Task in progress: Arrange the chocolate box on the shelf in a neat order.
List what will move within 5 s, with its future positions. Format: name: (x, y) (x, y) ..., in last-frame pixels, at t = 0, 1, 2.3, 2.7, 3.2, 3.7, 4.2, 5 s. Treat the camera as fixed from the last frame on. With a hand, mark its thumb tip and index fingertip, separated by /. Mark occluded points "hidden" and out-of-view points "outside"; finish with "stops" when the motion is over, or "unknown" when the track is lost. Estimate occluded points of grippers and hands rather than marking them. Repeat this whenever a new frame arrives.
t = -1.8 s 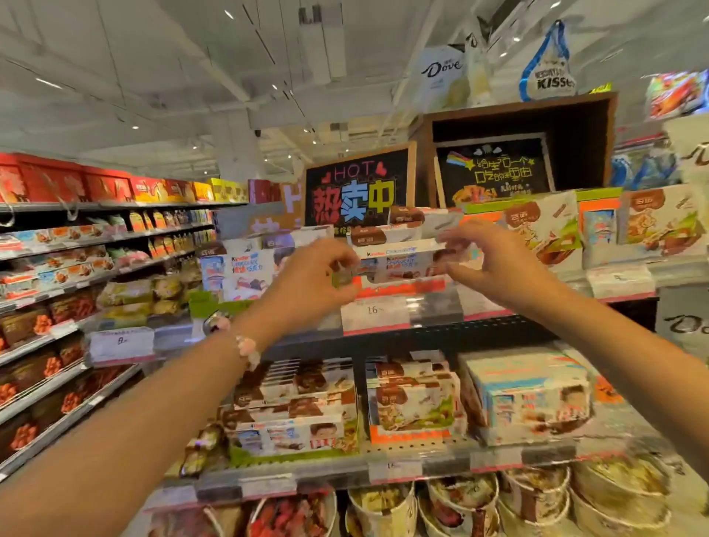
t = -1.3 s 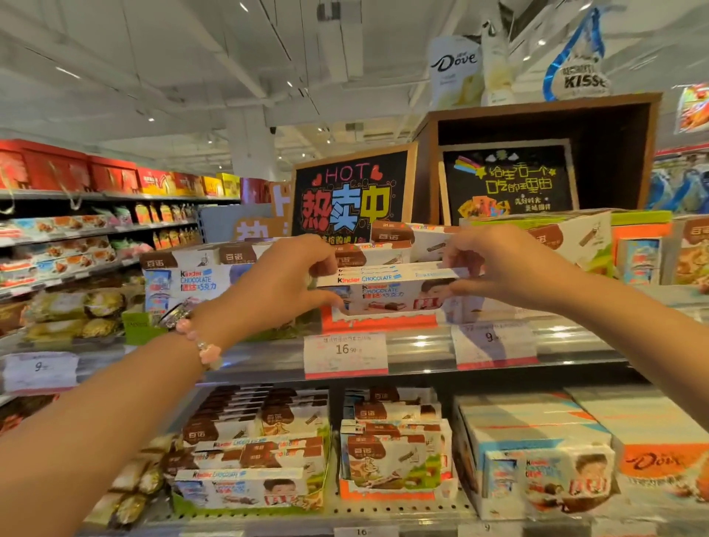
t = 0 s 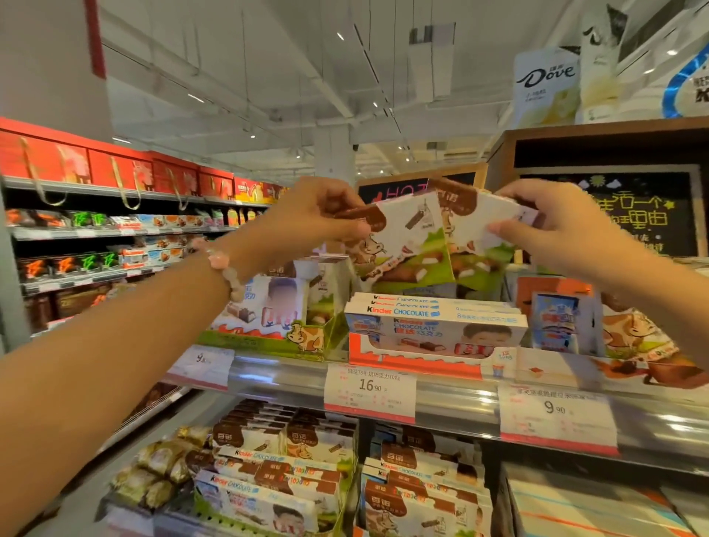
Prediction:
white and green cow chocolate box: (397, 244) (144, 290) (88, 343) (73, 333) (115, 253) (158, 286) (148, 280) (188, 267)
white and green cow chocolate box: (474, 238) (273, 266) (287, 312) stops
white and orange Kinder chocolate box: (257, 308) (257, 308) (231, 296) (222, 278) (232, 201) (251, 148) (369, 181) (434, 277)
left hand: (368, 231)/(370, 219) (178, 257)/(198, 249) (171, 313)/(190, 323) (164, 303)/(178, 308) (166, 225)/(163, 215) (213, 273)/(217, 256) (278, 306)/(299, 251) (365, 334)/(390, 213)
right hand: (486, 217)/(481, 207) (283, 242)/(276, 230) (229, 292)/(258, 278) (222, 260)/(233, 250) (262, 178)/(262, 176) (273, 118)/(289, 111) (366, 152)/(386, 139) (409, 264)/(409, 250)

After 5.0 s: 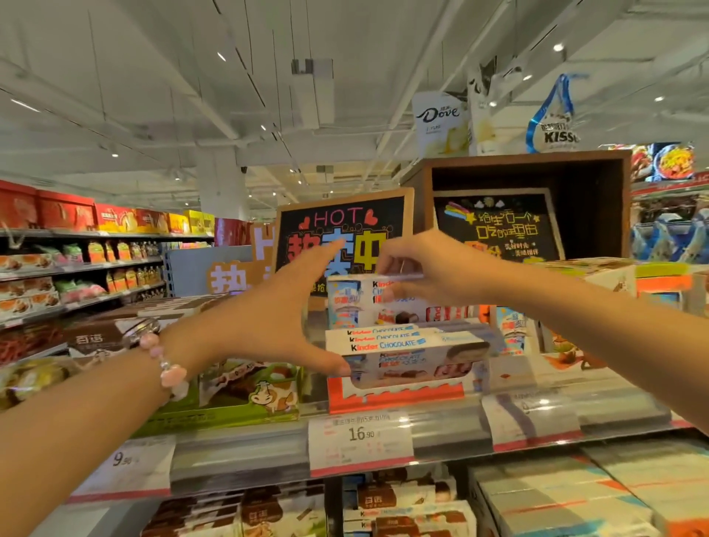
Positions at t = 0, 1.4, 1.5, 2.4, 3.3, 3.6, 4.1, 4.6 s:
white and green cow chocolate box: (127, 349) (127, 349) (127, 349) (127, 349) (122, 353) (81, 366) hidden hidden
white and green cow chocolate box: (244, 376) (244, 376) (244, 376) (244, 356) (261, 345) (244, 349) hidden hidden
white and orange Kinder chocolate box: (404, 301) (390, 307) (392, 302) (389, 306) hidden hidden hidden hidden
left hand: (355, 377)/(355, 241) (355, 357)/(370, 284) (350, 355)/(365, 272) (208, 342)/(231, 280) (165, 348)/(191, 299) (174, 374)/(223, 290) (464, 293)/(437, 271) (561, 259)/(474, 257)
right hand: (377, 291)/(373, 277) (436, 288)/(416, 283) (437, 285)/(418, 278) (229, 374)/(226, 296) (260, 325)/(236, 297) (261, 321)/(247, 264) (554, 244)/(540, 242) (602, 254)/(622, 244)

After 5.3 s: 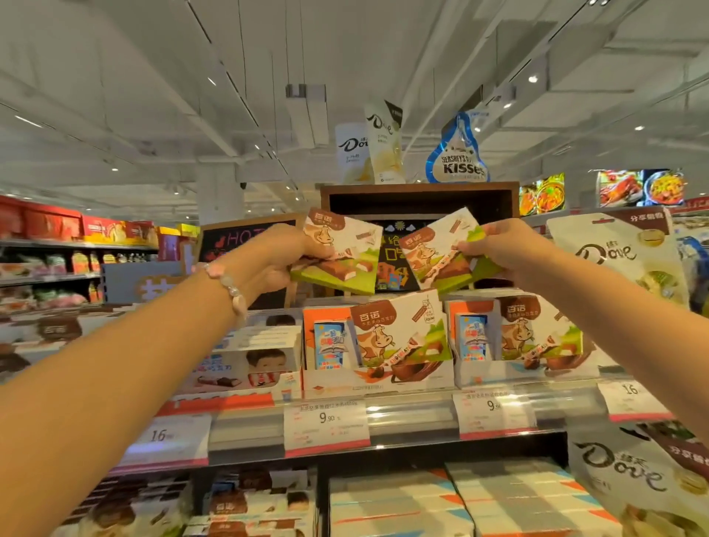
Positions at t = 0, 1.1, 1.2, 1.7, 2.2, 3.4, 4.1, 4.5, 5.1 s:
white and green cow chocolate box: (338, 251) outside outside outside outside outside hidden hidden hidden
white and green cow chocolate box: (449, 252) (10, 320) outside (44, 345) (88, 355) (113, 370) stops
white and green cow chocolate box: (401, 330) (401, 330) (401, 330) (401, 330) (401, 330) (401, 330) (401, 330) (401, 330) (395, 306)
left hand: (333, 259)/(333, 250) outside outside outside outside outside (158, 316)/(161, 284) (363, 302)/(356, 285) (401, 287)/(387, 278)
right hand: (452, 245)/(459, 244) (61, 310)/(27, 243) (36, 308)/(10, 249) (55, 335)/(72, 294) (73, 344)/(84, 301) outside/(8, 311) (284, 276)/(280, 264) (459, 295)/(452, 278) (526, 317)/(529, 299)

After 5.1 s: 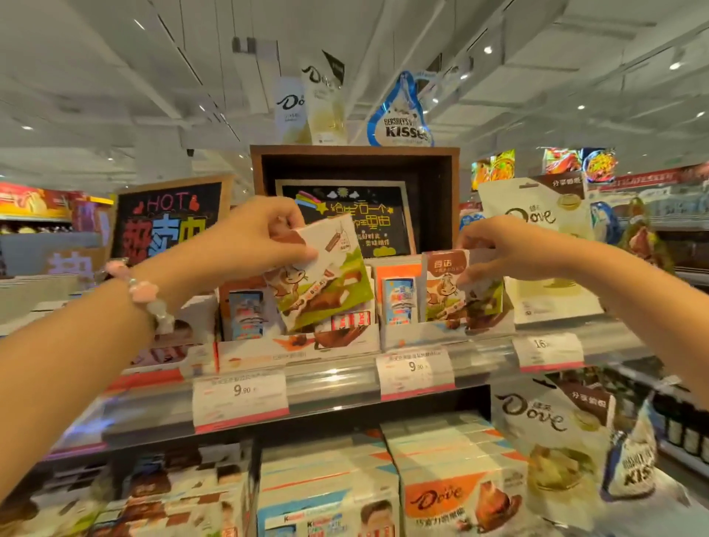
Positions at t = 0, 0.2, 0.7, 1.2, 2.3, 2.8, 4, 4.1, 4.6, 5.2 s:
white and green cow chocolate box: (319, 271) (285, 231) (79, 290) outside outside outside outside outside outside outside
white and green cow chocolate box: (463, 286) (451, 268) (287, 260) (2, 292) outside outside outside stops
left hand: (322, 251)/(308, 242) (279, 206)/(269, 196) (98, 263)/(85, 239) outside outside outside outside outside outside outside
right hand: (449, 280)/(453, 262) (446, 255)/(450, 242) (299, 245)/(303, 217) (14, 268)/(32, 236) outside outside outside outside outside outside

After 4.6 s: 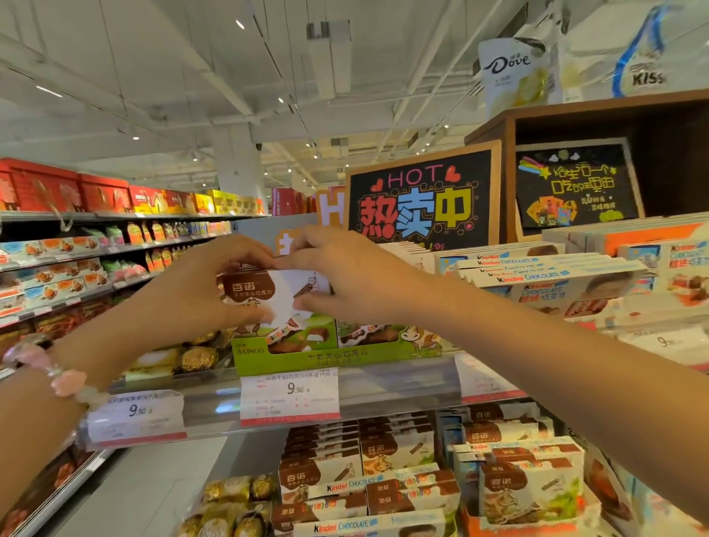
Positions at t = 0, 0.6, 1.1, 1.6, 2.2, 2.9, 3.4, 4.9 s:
white and green cow chocolate box: (279, 310) (332, 291) stops
white and orange Kinder chocolate box: (676, 266) (676, 266) (676, 266) (676, 266) (674, 268) outside (585, 227) (459, 365)
white and orange Kinder chocolate box: outside outside outside outside outside outside outside (599, 275)
left hand: (278, 314)/(286, 265) (434, 242)/(401, 227) (684, 230)/(679, 225) outside outside/(689, 244) outside (620, 201)/(620, 186) (485, 363)/(459, 339)
right hand: (288, 296)/(268, 251) (479, 224)/(469, 209) outside outside outside outside outside (527, 260)/(503, 237)

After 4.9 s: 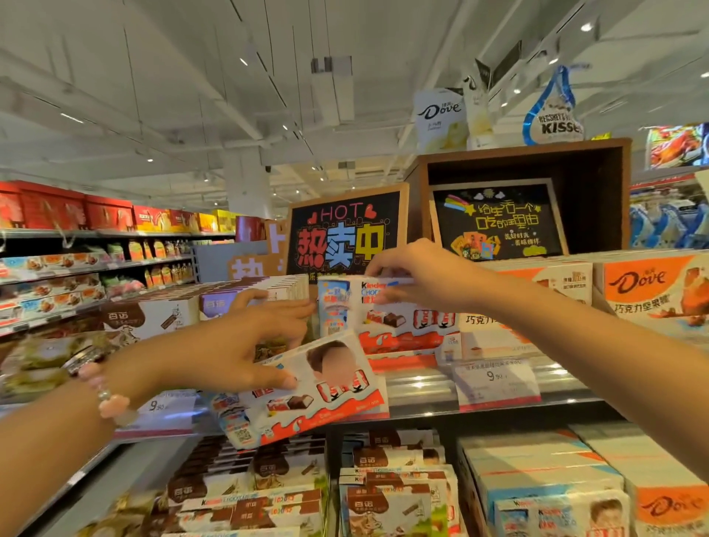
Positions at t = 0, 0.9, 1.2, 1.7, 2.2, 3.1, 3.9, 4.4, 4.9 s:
white and orange Kinder chocolate box: (299, 390) (365, 300) (391, 302) (387, 311) (378, 313) (377, 312) (383, 328) (377, 333) (377, 333)
white and orange Kinder chocolate box: (388, 316) (400, 345) (400, 345) (400, 345) (400, 345) (400, 345) hidden hidden hidden
left hand: (303, 389)/(298, 366) (337, 315)/(349, 283) (338, 310)/(360, 256) (337, 301)/(355, 272) (333, 315)/(344, 289) (340, 309)/(340, 291) (356, 324)/(353, 293) (396, 300)/(394, 276) (507, 290)/(495, 262)
right hand: (370, 297)/(359, 276) (392, 275)/(372, 244) (431, 280)/(418, 250) (429, 294)/(418, 262) (420, 297)/(407, 264) (423, 309)/(407, 267) (426, 312)/(423, 296) (463, 260)/(453, 249) (573, 280)/(561, 256)

